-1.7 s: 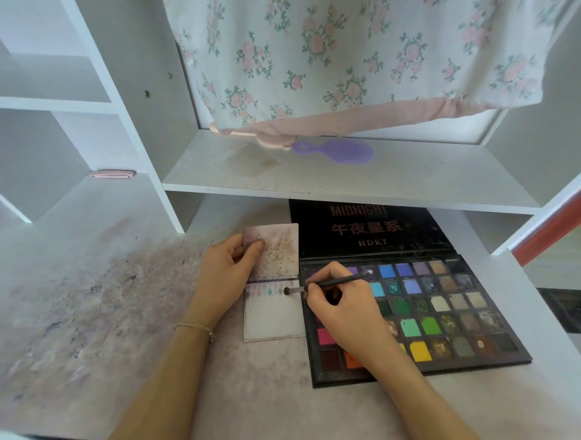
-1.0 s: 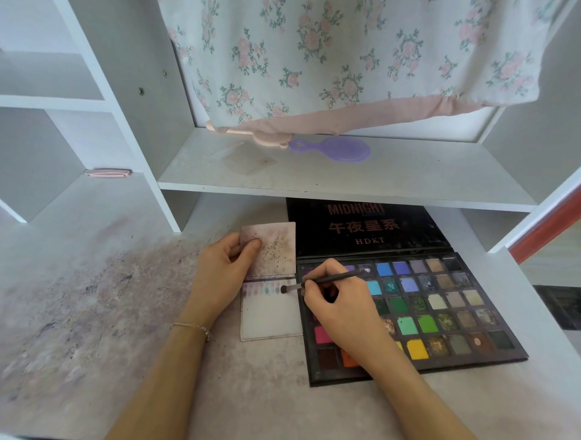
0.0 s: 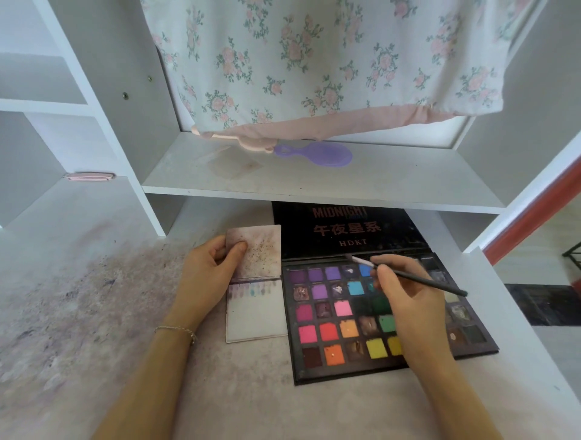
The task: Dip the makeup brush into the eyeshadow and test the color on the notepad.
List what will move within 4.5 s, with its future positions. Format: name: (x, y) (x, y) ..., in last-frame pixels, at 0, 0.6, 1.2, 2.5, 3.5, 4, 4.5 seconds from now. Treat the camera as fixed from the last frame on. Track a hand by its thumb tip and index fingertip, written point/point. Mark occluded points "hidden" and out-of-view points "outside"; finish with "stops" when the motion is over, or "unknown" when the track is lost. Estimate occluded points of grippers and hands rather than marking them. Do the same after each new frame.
black-handled makeup brush: (407, 276) (492, 299) (480, 293) (328, 261) (310, 269) stops
right hand: (377, 266)/(373, 261) (469, 282)/(460, 275) (460, 281)/(458, 279) (307, 262)/(297, 270) (287, 271)/(284, 281) stops

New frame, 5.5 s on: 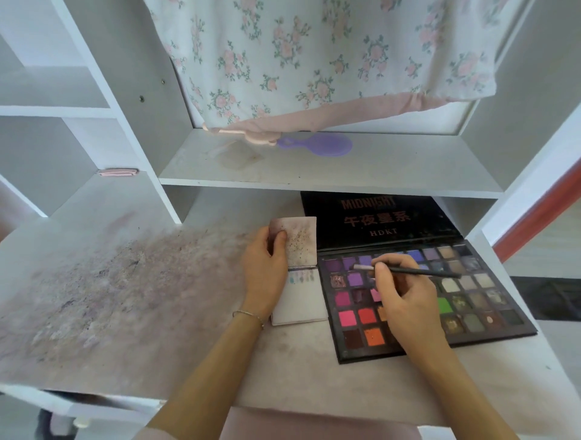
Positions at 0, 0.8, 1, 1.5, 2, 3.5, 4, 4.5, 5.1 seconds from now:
black-handled makeup brush: (404, 270) (381, 278) (384, 279) (361, 266) (315, 272) (310, 280) (315, 275) (393, 262) (400, 275)
left hand: (283, 229)/(285, 241) (277, 229)/(289, 244) (277, 228)/(288, 245) (282, 230)/(295, 238) (269, 249)/(274, 241) stops
right hand: (375, 264)/(368, 268) (357, 279)/(355, 296) (358, 280)/(354, 289) (333, 262)/(324, 268) (290, 271)/(296, 277) (287, 279)/(296, 290) (292, 271)/(296, 281) (362, 259)/(351, 259) (370, 282)/(366, 287)

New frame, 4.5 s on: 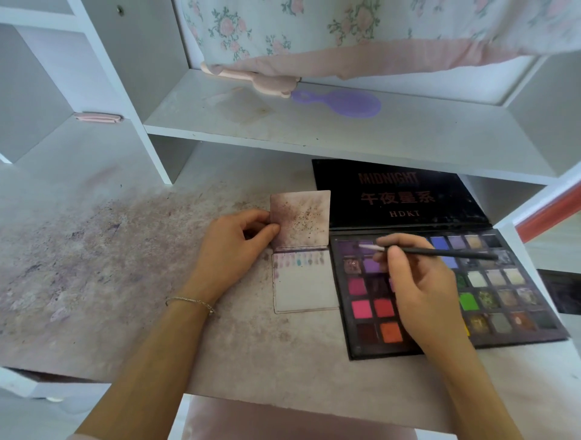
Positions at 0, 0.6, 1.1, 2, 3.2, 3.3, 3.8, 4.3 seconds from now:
black-handled makeup brush: (425, 251) (432, 267) (428, 267) (340, 257) (325, 262) (325, 262) (326, 263) (332, 258)
right hand: (386, 244)/(374, 244) (393, 272)/(390, 278) (394, 271)/(391, 278) (310, 253)/(311, 258) (299, 262)/(300, 271) (299, 261)/(300, 270) (299, 261)/(300, 270) (305, 253)/(300, 259)

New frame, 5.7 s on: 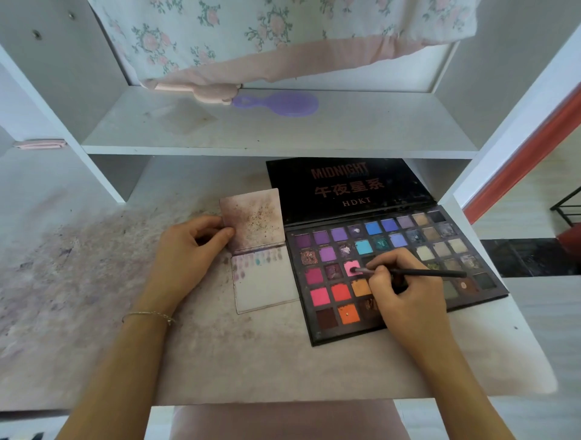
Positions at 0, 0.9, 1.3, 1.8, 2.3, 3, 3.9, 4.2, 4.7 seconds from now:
black-handled makeup brush: (409, 272) (295, 249) (291, 253) (286, 256) (287, 256) (331, 239) (425, 251) (427, 252) (401, 244)
right hand: (374, 268)/(365, 272) (278, 249)/(274, 250) (273, 252)/(269, 254) (271, 255)/(268, 259) (270, 255)/(268, 261) (311, 240)/(296, 235) (403, 246)/(392, 257) (404, 246)/(393, 257) (375, 235)/(366, 244)

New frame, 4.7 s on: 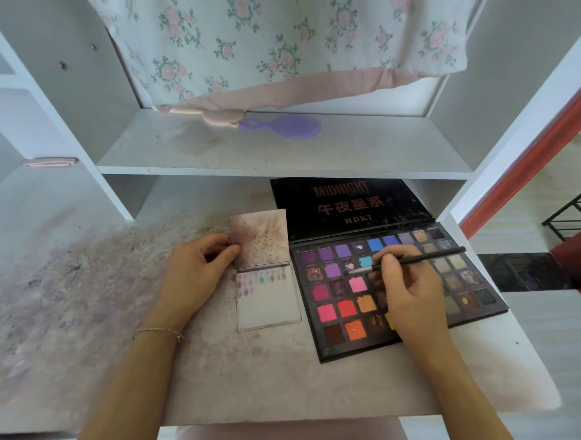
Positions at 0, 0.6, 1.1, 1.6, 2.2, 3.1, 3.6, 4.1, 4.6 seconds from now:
black-handled makeup brush: (405, 261) (304, 267) (301, 270) (300, 270) (299, 271) (445, 263) (446, 271) (454, 269) (340, 265)
right hand: (379, 252)/(372, 261) (284, 266)/(281, 268) (281, 269)/(280, 275) (281, 269)/(279, 276) (281, 269)/(278, 277) (413, 259)/(410, 256) (416, 267)/(412, 270) (423, 262)/(420, 267) (314, 266)/(313, 269)

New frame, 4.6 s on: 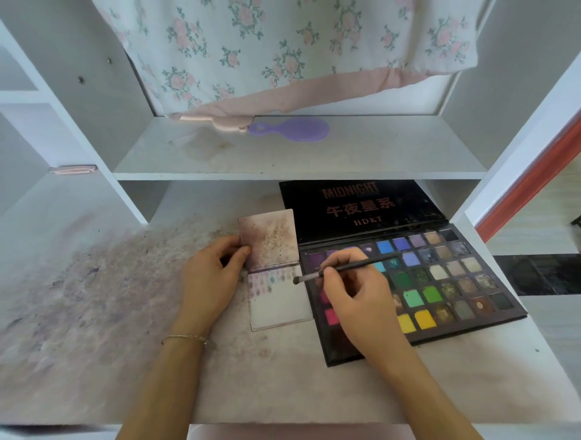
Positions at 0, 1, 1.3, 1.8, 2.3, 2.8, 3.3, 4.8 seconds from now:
black-handled makeup brush: (346, 268) (312, 269) (313, 268) (325, 261) (416, 264) (495, 277) (480, 279) (321, 269)
right hand: (320, 269)/(318, 272) (292, 272)/(289, 275) (292, 272)/(289, 276) (300, 262)/(292, 258) (384, 259)/(377, 260) (458, 268)/(451, 273) (447, 272)/(440, 276) (299, 273)/(295, 276)

